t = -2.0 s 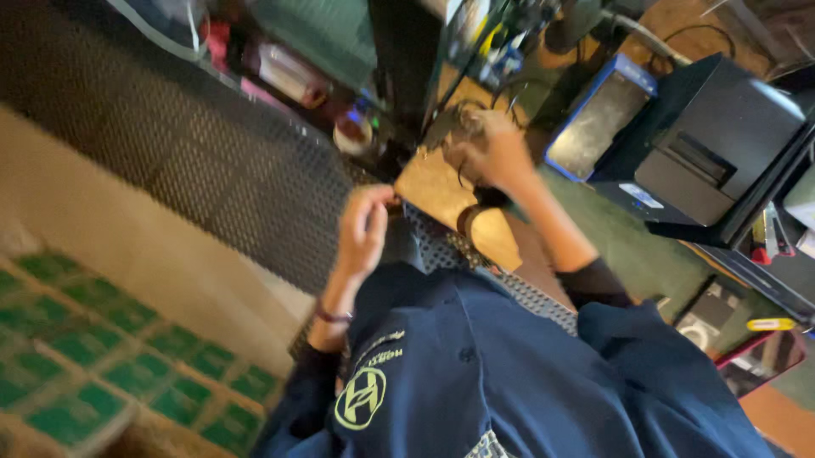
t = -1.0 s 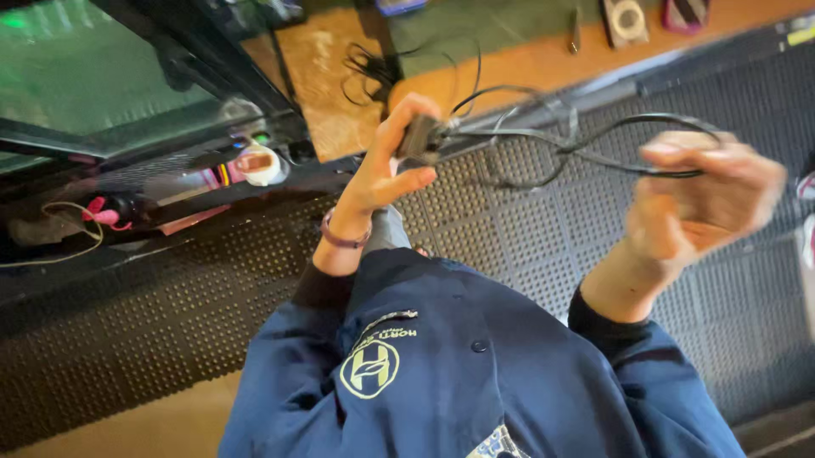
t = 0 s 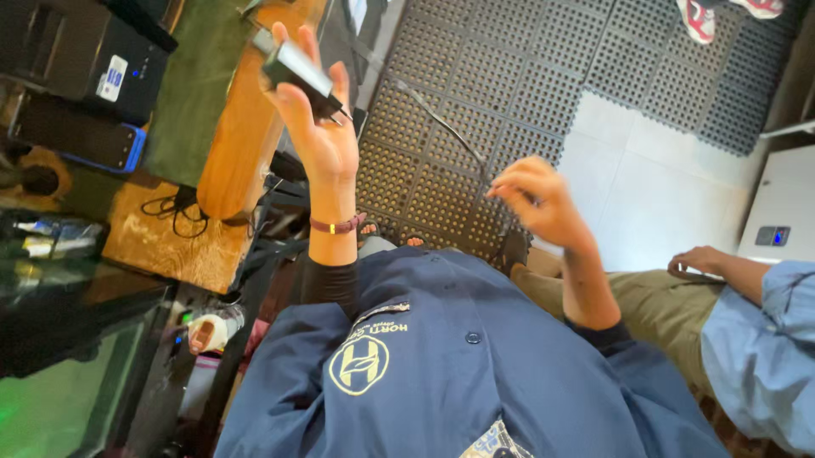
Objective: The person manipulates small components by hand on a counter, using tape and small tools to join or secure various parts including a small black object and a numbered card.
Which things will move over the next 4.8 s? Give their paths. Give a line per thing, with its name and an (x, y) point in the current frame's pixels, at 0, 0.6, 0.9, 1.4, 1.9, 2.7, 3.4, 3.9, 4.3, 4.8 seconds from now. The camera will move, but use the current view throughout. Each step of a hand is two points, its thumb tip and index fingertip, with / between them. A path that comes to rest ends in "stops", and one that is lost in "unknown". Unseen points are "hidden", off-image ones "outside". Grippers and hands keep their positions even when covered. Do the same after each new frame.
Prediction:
black power adapter with cord: (299, 76) (392, 77) (437, 95) (442, 129) (368, 116) (393, 148) (372, 119) (420, 156) (407, 169) (401, 148)
left hand: (285, 94)/(268, 47) (382, 69)/(379, 52) (450, 92)/(446, 72) (451, 143)/(451, 88) (353, 96)/(363, 92) (418, 168)/(414, 133) (377, 101)/(374, 96) (434, 187)/(433, 156) (413, 194)/(418, 114) (416, 168)/(416, 113)
right hand: (504, 192)/(501, 191) (428, 248)/(424, 228) (485, 209)/(488, 200) (469, 151)/(459, 150) (406, 203)/(401, 182) (409, 129)/(415, 121) (405, 190)/(390, 165) (439, 151)/(444, 137) (434, 143)/(431, 144) (421, 145)/(416, 135)

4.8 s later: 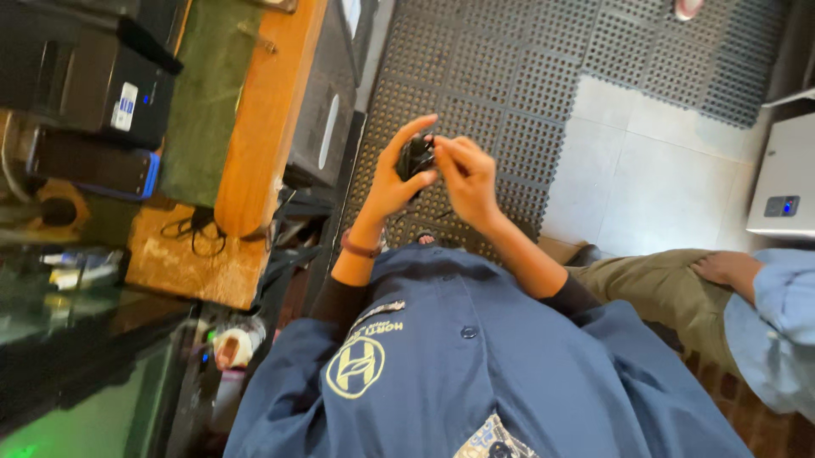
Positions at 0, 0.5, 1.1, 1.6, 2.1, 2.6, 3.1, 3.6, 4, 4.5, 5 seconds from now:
black power adapter with cord: (416, 156) (396, 151) (368, 153) (343, 142) (366, 328) (378, 342) (263, 340) (177, 278) (176, 269) (215, 285) (260, 282)
left hand: (434, 175)/(430, 121) (394, 137)/(377, 108) (350, 134)/(349, 115) (359, 133)/(342, 116) (378, 301)/(359, 267) (407, 335)/(371, 299) (280, 334)/(253, 312) (164, 269)/(147, 258) (186, 264)/(157, 248) (239, 303)/(204, 262) (286, 301)/(269, 269)
right hand: (436, 151)/(430, 142) (423, 191)/(423, 160) (407, 192)/(402, 167) (377, 205)/(376, 198) (367, 339)/(356, 346) (392, 360)/(384, 354) (263, 327)/(256, 327) (242, 309)/(228, 294) (261, 305)/(250, 291) (236, 272)/(225, 263) (294, 269)/(268, 274)

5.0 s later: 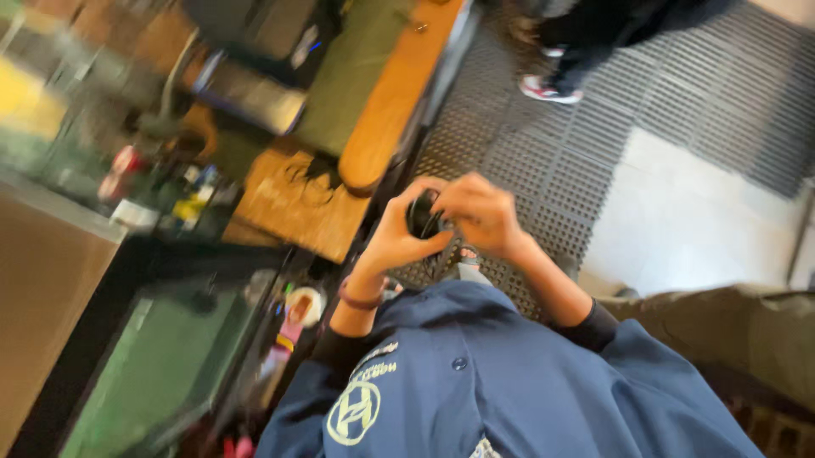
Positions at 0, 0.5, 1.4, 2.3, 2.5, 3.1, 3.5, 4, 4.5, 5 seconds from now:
black power adapter with cord: (425, 214) (537, 275) (524, 156) (559, 188) (558, 205) (481, 166) (396, 194) (348, 248) (326, 183) (312, 229)
left hand: (446, 236)/(441, 200) (547, 295)/(572, 277) (520, 131)/(513, 132) (572, 222)/(578, 182) (569, 224)/(579, 186) (471, 143)/(474, 129) (389, 173)/(388, 156) (374, 254)/(353, 225) (329, 179)/(303, 176) (315, 209)/(291, 222)
right hand: (453, 209)/(438, 206) (550, 283)/(564, 237) (566, 246)/(552, 226) (573, 178)/(594, 158) (587, 187)/(596, 172) (510, 218)/(506, 200) (439, 247)/(441, 240) (352, 242)/(347, 230) (351, 174)/(322, 165) (368, 196)/(353, 199)

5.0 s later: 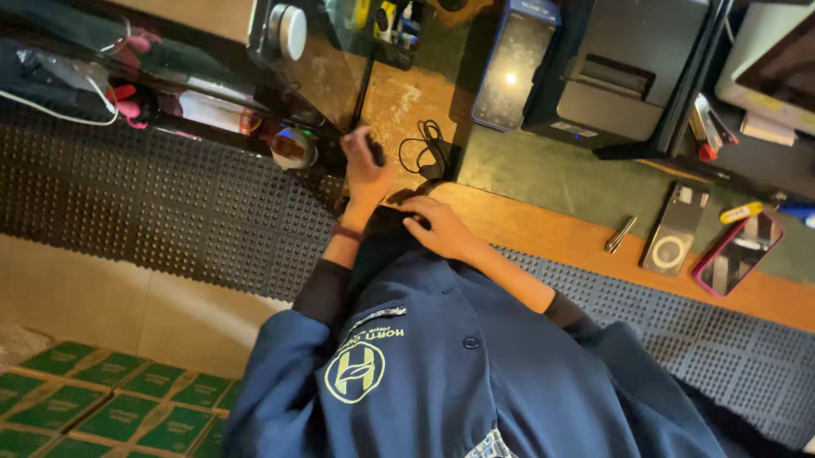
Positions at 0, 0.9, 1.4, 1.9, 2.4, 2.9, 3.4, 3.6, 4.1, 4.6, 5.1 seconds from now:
black power adapter with cord: (367, 153) (363, 116) (368, 107) (379, 134) (374, 122) (384, 97) (377, 115) (369, 126) (380, 138) (391, 131) (382, 137)
black caddy with glue tubes: (397, 31) (405, 46) (390, 69) stops
clear box with red-capped item: outside outside outside outside outside outside (399, 12) (399, 4) stops
number 30 card on round stand: hidden hidden hidden hidden hidden hidden outside outside outside outside (505, 178)
left hand: (389, 151)/(369, 128) (396, 131)/(379, 96) (393, 121)/(391, 105) (389, 190)/(384, 184) (414, 145)/(392, 121) (398, 112)/(400, 94) (395, 122)/(398, 106) (397, 126)/(395, 103) (397, 148)/(401, 133) (428, 114)/(430, 100) (495, 150)/(507, 163)
right hand: (407, 220)/(402, 204) (424, 43)/(430, 32) (409, 73)/(425, 61) outside outside (413, 33)/(413, 30) (414, 42)/(416, 39) outside outside outside (533, 197)/(531, 164)

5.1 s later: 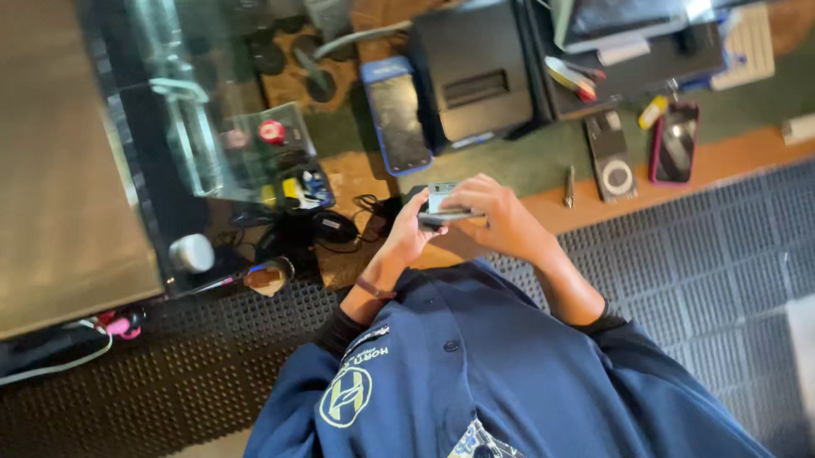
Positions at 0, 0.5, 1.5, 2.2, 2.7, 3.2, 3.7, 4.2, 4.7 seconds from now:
number 30 card on round stand: (439, 214) (456, 203) (360, 250) (366, 254) (370, 268) (373, 245) (440, 243) (437, 219) (448, 205)
number 21 card: (444, 196) (509, 180) (495, 180) (495, 180) (495, 180) (495, 180) (495, 180) (511, 174) (512, 200)
round slotted black base: hidden hidden hidden hidden hidden hidden (441, 174) (468, 217) (468, 217)
left hand: (423, 189)/(440, 192) (447, 183)/(472, 192) (303, 225)/(351, 215) (332, 239)/(349, 228) (332, 251)/(350, 242) (340, 223)/(361, 214) (418, 212)/(423, 208) (428, 205)/(418, 195) (495, 252)/(477, 228)
right hand: (464, 226)/(444, 204) (527, 176)/(527, 163) (401, 274)/(396, 281) (303, 78)/(308, 75) (281, 64)/(278, 53) (279, 83)/(275, 77) (440, 174)/(440, 159) (495, 197)/(514, 185) (510, 224)/(525, 191)

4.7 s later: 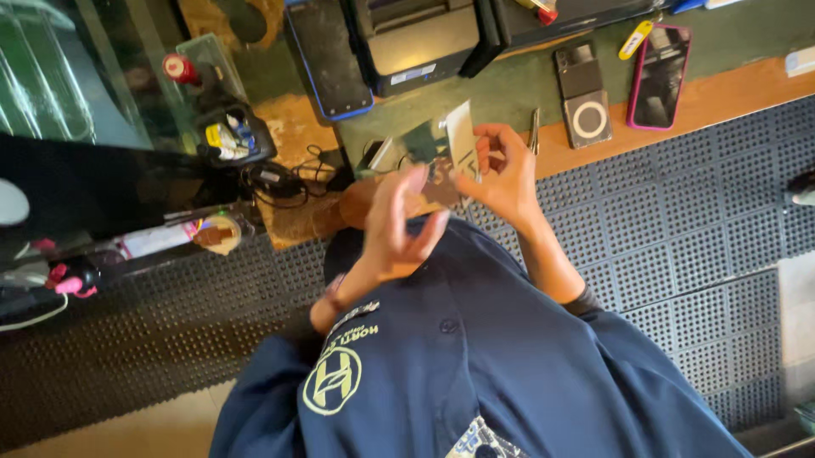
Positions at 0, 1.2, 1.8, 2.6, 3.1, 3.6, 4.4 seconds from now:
number 21 card: (460, 146) (441, 202) (399, 215) (445, 212) (432, 246) (429, 220) (464, 180)
left hand: (429, 206)/(403, 179) (452, 195)/(477, 197) (396, 204)/(463, 209) (453, 234)/(439, 204) (443, 266)/(425, 216) (443, 238)/(421, 198) (441, 170)/(468, 139)
right hand: (456, 174)/(474, 135) (477, 176)/(478, 173) (541, 132)/(544, 128) (477, 238)/(469, 216) (455, 247)/(457, 243) (488, 104)/(478, 94) (495, 148)/(480, 141)

